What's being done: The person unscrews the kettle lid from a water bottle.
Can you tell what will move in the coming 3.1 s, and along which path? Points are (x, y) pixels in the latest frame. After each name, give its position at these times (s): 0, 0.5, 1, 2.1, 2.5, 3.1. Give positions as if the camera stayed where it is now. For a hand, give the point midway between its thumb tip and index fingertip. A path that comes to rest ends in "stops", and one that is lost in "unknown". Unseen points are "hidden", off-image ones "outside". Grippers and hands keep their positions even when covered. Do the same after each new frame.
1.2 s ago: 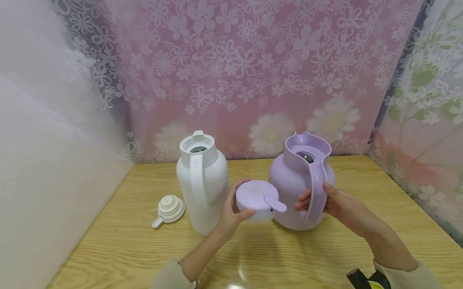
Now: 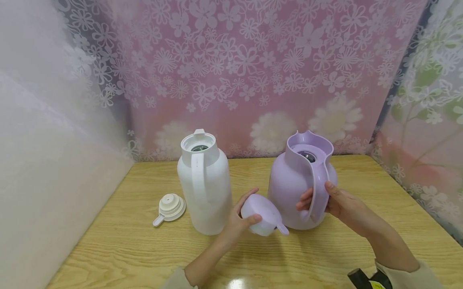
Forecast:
purple kettle lid: (262, 215) (258, 214) (261, 217) (263, 223) stops
left hand: (264, 200) (269, 204) (273, 213) (276, 225) stops

